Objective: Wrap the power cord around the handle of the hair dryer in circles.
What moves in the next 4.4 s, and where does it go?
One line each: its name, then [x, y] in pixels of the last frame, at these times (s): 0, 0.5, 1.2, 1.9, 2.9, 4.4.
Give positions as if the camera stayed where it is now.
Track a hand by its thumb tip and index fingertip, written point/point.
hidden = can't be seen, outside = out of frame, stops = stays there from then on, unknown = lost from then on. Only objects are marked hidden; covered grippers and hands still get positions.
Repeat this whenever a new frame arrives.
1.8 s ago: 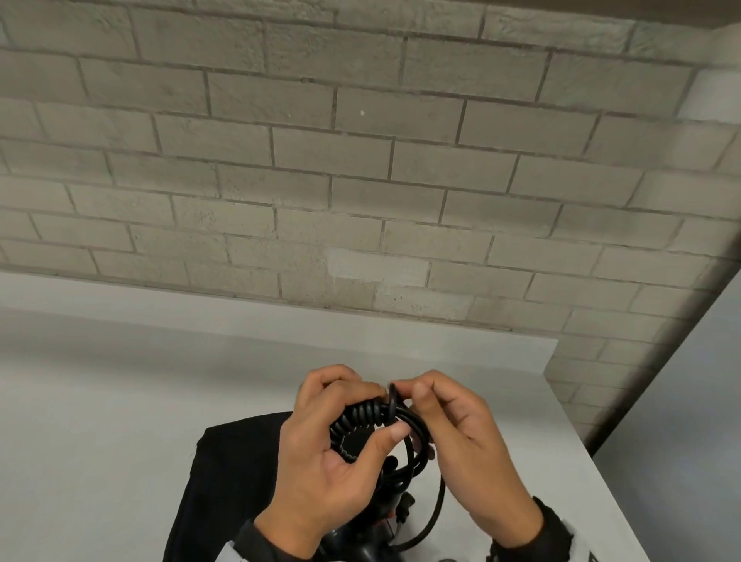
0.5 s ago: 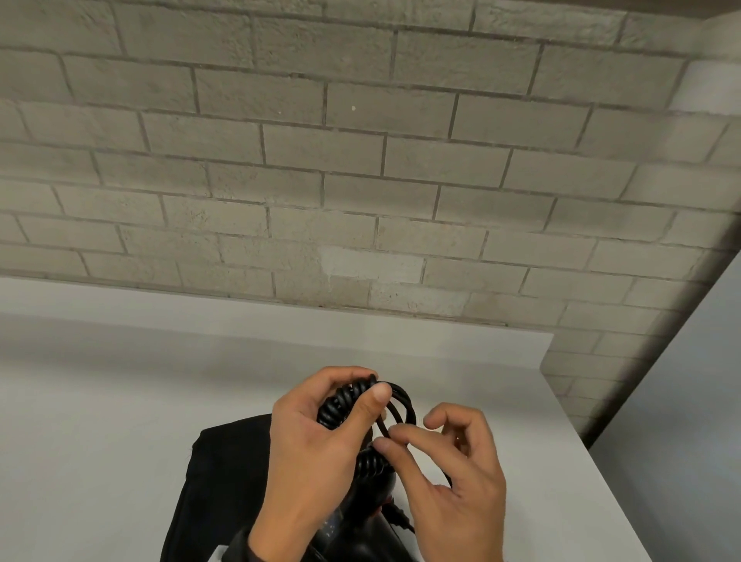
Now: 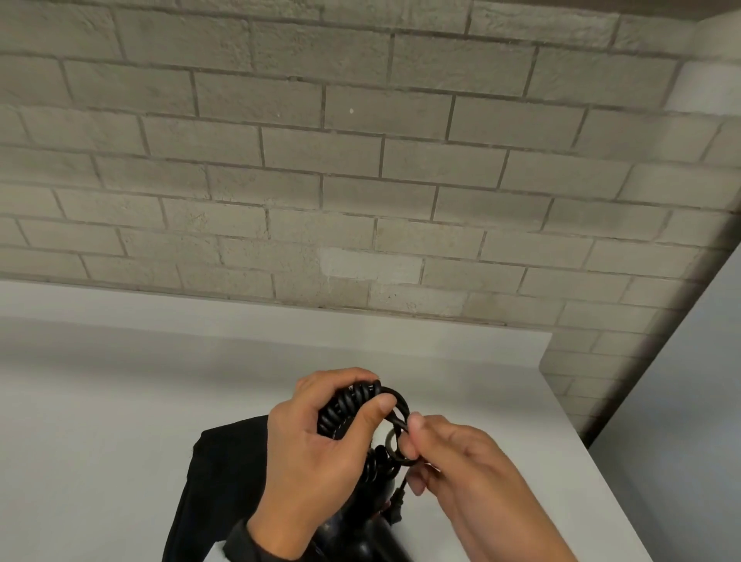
left hand: [389, 403]/[378, 376] [381, 397]/[377, 376] [369, 393]/[361, 376] [369, 392]/[360, 372] [382, 392]/[379, 366] [397, 416]/[377, 384]
right hand: [413, 421]/[399, 466] [398, 479]/[390, 464] [446, 479]/[415, 482] outside/[464, 524] [405, 467]/[400, 452] [376, 443]/[376, 415]

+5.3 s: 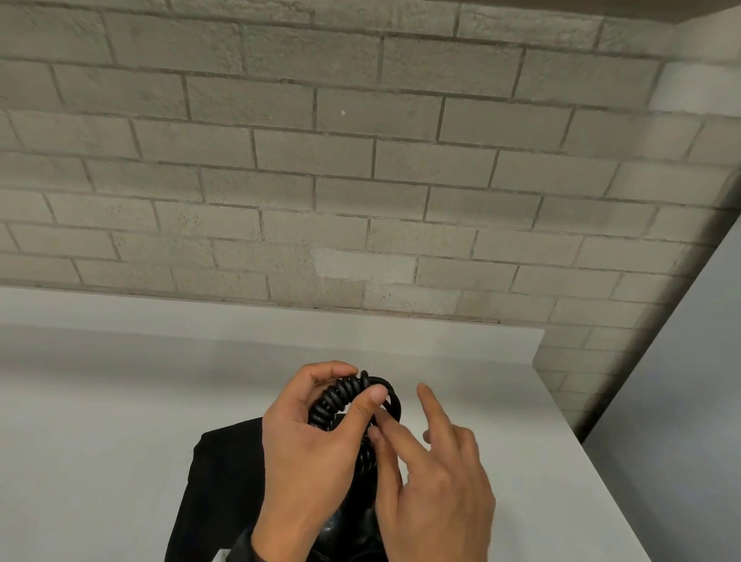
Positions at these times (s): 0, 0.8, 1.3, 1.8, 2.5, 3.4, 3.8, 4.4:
left hand: [385, 403]/[364, 379] [387, 394]/[379, 367] [383, 403]/[378, 375] [365, 390]/[361, 365] [380, 403]/[376, 382] [412, 448]/[395, 386] [403, 443]/[387, 402] [383, 413]/[373, 382]
right hand: [365, 436]/[353, 426] [386, 428]/[382, 433] [402, 432]/[393, 438] [409, 494]/[390, 472] [486, 476]/[441, 476] [431, 400]/[426, 373] [414, 368]/[411, 354] [373, 442]/[375, 413]

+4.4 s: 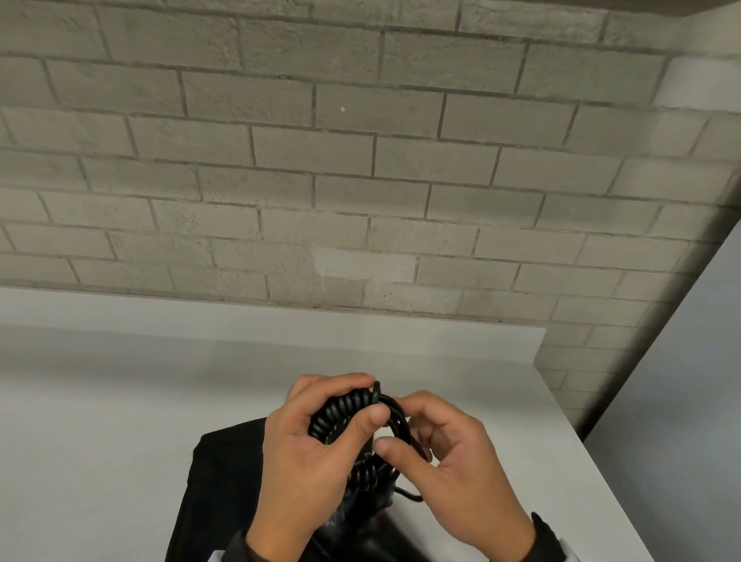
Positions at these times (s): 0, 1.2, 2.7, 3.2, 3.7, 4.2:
left hand: [386, 418]/[376, 386] [378, 395]/[381, 382] [386, 402]/[372, 380] [389, 419]/[381, 383] [377, 416]/[370, 389] [389, 444]/[377, 407]
right hand: [376, 448]/[377, 418] [372, 437]/[377, 429] [388, 526]/[395, 500] [503, 461]/[443, 429] [478, 416]/[447, 421] [430, 380]/[419, 376]

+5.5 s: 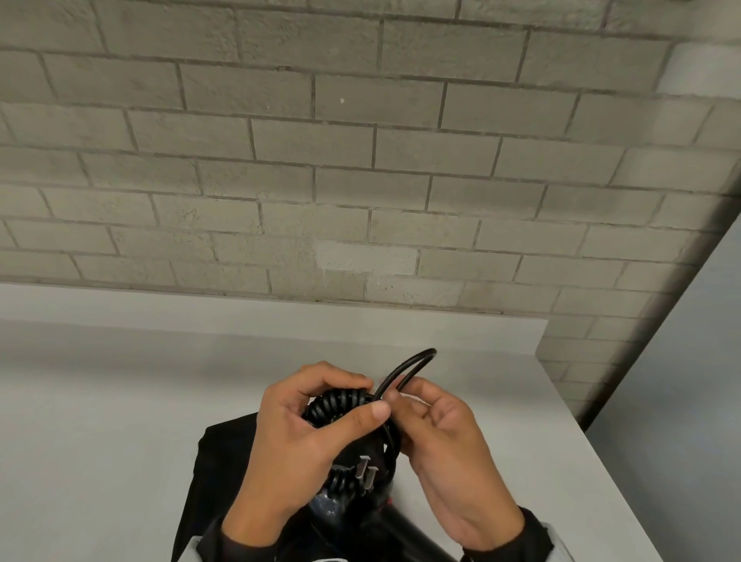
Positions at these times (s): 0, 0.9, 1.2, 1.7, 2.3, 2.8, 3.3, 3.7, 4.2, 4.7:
black hair dryer with power cord: [353, 501] [342, 493] [352, 496] [356, 502] [361, 511] [365, 512] [355, 503] stops
left hand: [384, 416]/[371, 389] [376, 386]/[356, 386] [374, 400]/[357, 396] [385, 406]/[362, 395] [413, 442]/[397, 398] [417, 444]/[406, 394] [394, 412]/[381, 395] [388, 415]/[380, 397] [387, 416]/[382, 394] [394, 402]/[378, 392]
right hand: [392, 393]/[377, 391] [356, 496]/[358, 471] [442, 428]/[412, 446] [490, 359]/[454, 397] [508, 292]/[478, 308] [521, 270]/[490, 286] [493, 341]/[487, 337] [421, 400]/[412, 385] [391, 404]/[371, 410] [357, 476]/[387, 419]

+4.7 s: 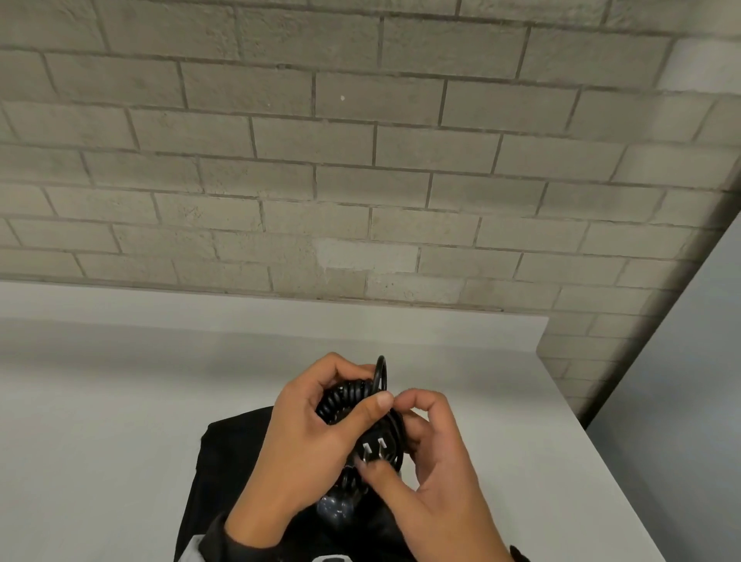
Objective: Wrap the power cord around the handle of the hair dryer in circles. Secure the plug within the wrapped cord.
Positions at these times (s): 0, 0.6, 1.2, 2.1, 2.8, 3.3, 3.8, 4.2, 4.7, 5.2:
black hair dryer with power cord: [353, 496] [363, 499] [372, 507] [380, 517] [379, 514] [372, 500] [368, 507] [371, 494] [367, 493] [406, 480]
left hand: [394, 397]/[379, 387] [394, 403]/[377, 390] [410, 411]/[411, 385] [438, 453]/[415, 413] [397, 452]/[413, 411] [350, 373]/[393, 372] [337, 356]/[373, 368] [362, 328]/[388, 340] [416, 352]/[434, 357] [421, 528]/[408, 458]
right hand: [357, 470]/[387, 413] [393, 437]/[402, 415] [462, 363]/[462, 349] [483, 320]/[478, 322] [430, 402]/[395, 403] [390, 436]/[372, 413] [378, 449]/[369, 460] [344, 511]/[356, 453] [378, 479]/[367, 435] [483, 445]/[446, 422]

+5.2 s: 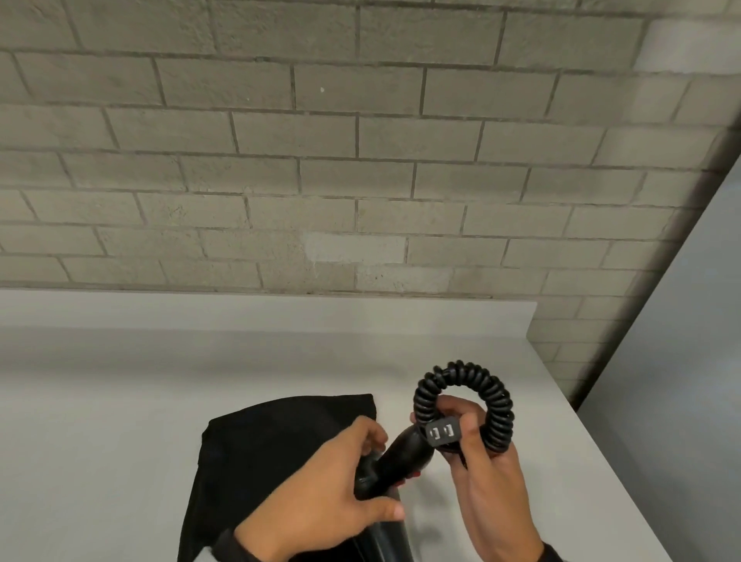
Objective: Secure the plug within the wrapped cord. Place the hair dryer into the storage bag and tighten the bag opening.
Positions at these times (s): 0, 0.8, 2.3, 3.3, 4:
black hair dryer with power cord: [396, 463] [451, 449] [466, 422] [445, 425] [445, 425]
black drawstring storage bag: [272, 469] [272, 469] [272, 469] [219, 518] [258, 471]
left hand: [411, 508]/[398, 442] [443, 451]/[475, 438] [475, 470]/[499, 440] outside [240, 561]/[249, 500]
right hand: [466, 423]/[433, 405] [553, 516]/[568, 521] outside outside [327, 507]/[288, 482]

